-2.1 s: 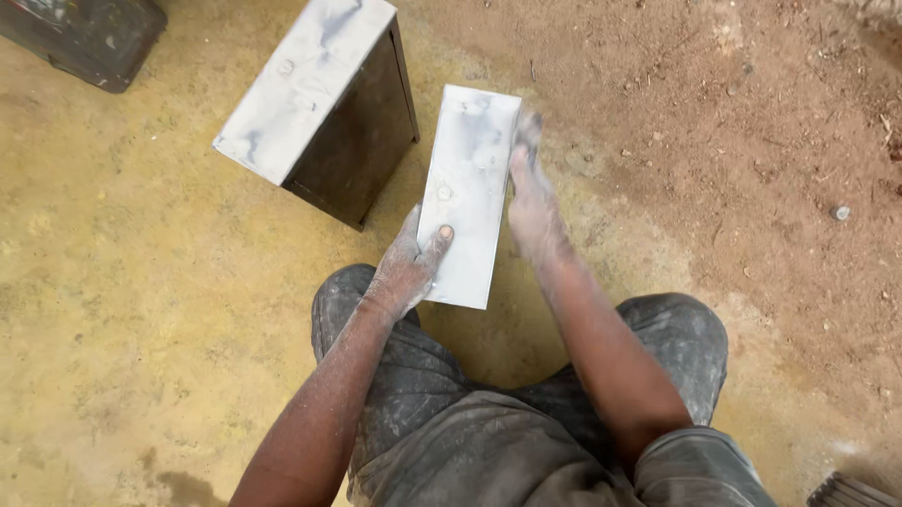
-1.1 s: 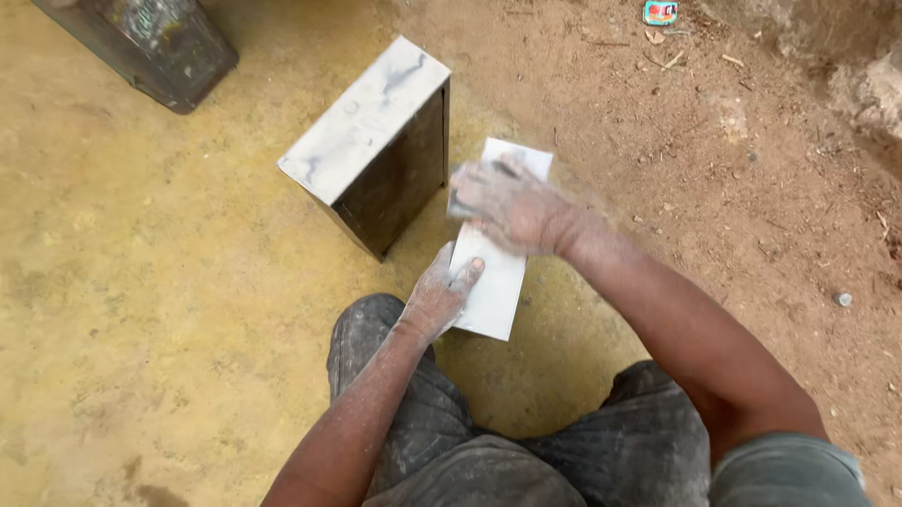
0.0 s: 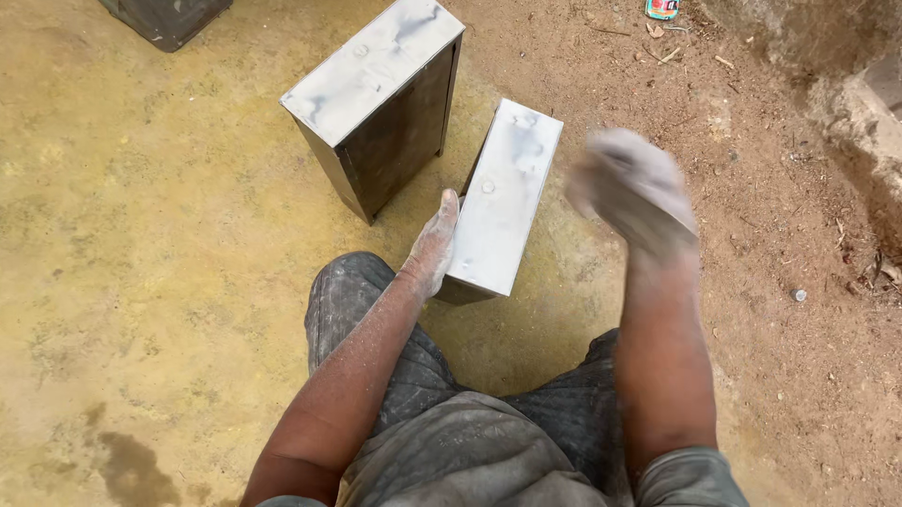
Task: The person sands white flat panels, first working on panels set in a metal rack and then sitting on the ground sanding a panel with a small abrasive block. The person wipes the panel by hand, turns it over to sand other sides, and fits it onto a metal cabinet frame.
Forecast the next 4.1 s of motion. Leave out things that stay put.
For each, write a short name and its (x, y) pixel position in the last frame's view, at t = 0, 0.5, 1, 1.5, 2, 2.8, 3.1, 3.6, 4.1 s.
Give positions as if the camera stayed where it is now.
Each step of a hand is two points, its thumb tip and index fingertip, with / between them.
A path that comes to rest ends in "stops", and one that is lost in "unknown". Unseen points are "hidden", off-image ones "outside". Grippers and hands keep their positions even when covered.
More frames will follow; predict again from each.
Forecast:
metal box frame with white top panel: (500, 203) (486, 211) (491, 205) (618, 186) (702, 137) (702, 132) (704, 130) (701, 141) (700, 138)
small gray sandpaper piece: (592, 176) (502, 159) (509, 257) (653, 314) (614, 334) (608, 326) (607, 325) (603, 322) (599, 321)
left hand: (446, 195)/(475, 205) (404, 198)/(456, 203) (404, 174)/(441, 190) (616, 140)/(614, 150) (723, 126)/(704, 119) (738, 148)/(712, 137) (714, 123)/(713, 139) (694, 149)/(687, 130) (705, 158)/(688, 142)
right hand: (548, 160)/(557, 166) (519, 160)/(529, 159) (543, 249)/(547, 248) (666, 306)/(669, 309) (629, 337)/(635, 334) (622, 334)/(626, 325) (621, 333)/(626, 326) (617, 330)/(623, 321) (614, 331)/(620, 321)

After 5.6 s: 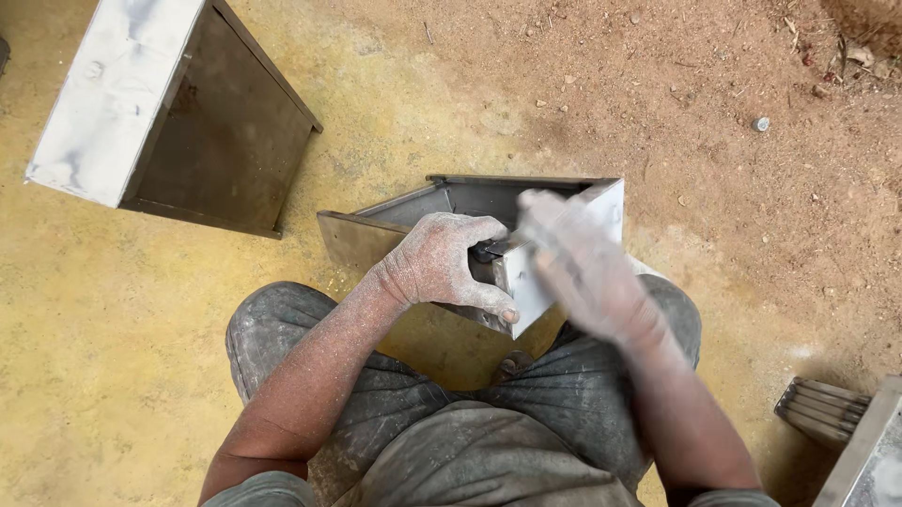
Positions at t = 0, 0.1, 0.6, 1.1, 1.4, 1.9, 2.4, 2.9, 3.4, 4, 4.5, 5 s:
metal box frame with white top panel: (514, 246) (511, 242) (488, 221) (488, 231) (460, 101) outside outside (421, 0) stops
metal box frame with white top panel: (172, 113) (172, 113) (172, 113) (172, 113) (172, 113) (172, 113) (172, 113) (172, 113) (295, 137) (437, 212) (454, 216) (455, 217)
small gray sandpaper piece: (533, 220) (488, 240) (539, 180) (615, 144) (627, 170) (600, 218) (581, 207) (581, 207) (573, 180) (581, 149) (484, 143) hidden
left hand: (511, 317)/(507, 244) (505, 313)/(496, 242) (481, 280)/(473, 209) (477, 288)/(470, 219) (462, 99)/(442, 68) outside outside (339, 80)/outside (330, 194)/(258, 83) (443, 204)/(411, 140) (447, 210)/(407, 168) (451, 208)/(410, 166)
right hand: (553, 244)/(534, 213) (534, 262)/(513, 229) (541, 216)/(526, 164) (589, 177)/(577, 157) (622, 185)/(617, 167) (596, 231)/(592, 210) (581, 219)/(588, 210) (579, 204)/(589, 200) (580, 186)/(590, 175) (583, 173)/(587, 124) (482, 163)/(492, 112) (509, 160)/(526, 114)

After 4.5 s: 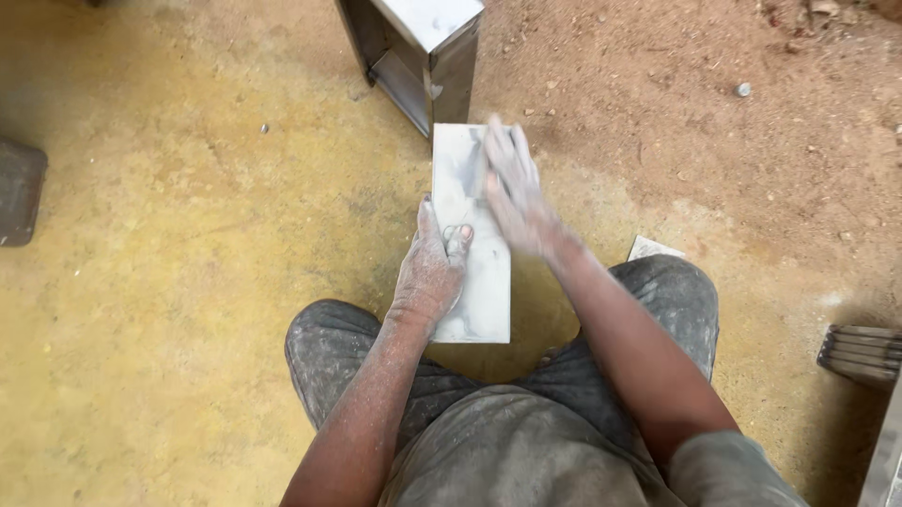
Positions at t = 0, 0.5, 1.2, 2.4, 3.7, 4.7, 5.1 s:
metal box frame with white top panel: (472, 234) (473, 234) (453, 199) (451, 199) (470, 235) stops
small gray sandpaper piece: (488, 163) hidden hidden hidden (498, 219) (497, 252) (513, 214)
left hand: (465, 230)/(421, 198) (469, 228)/(423, 196) (423, 177)/(420, 152) (404, 179)/(353, 115) (455, 193)/(446, 202) (472, 188)/(457, 205) (467, 190)/(455, 212)
right hand: (490, 182)/(490, 134) (514, 174)/(521, 129) (476, 212)/(463, 176) (441, 155)/(451, 151) (502, 256)/(488, 211) (505, 279)/(497, 233) (528, 250)/(530, 209)

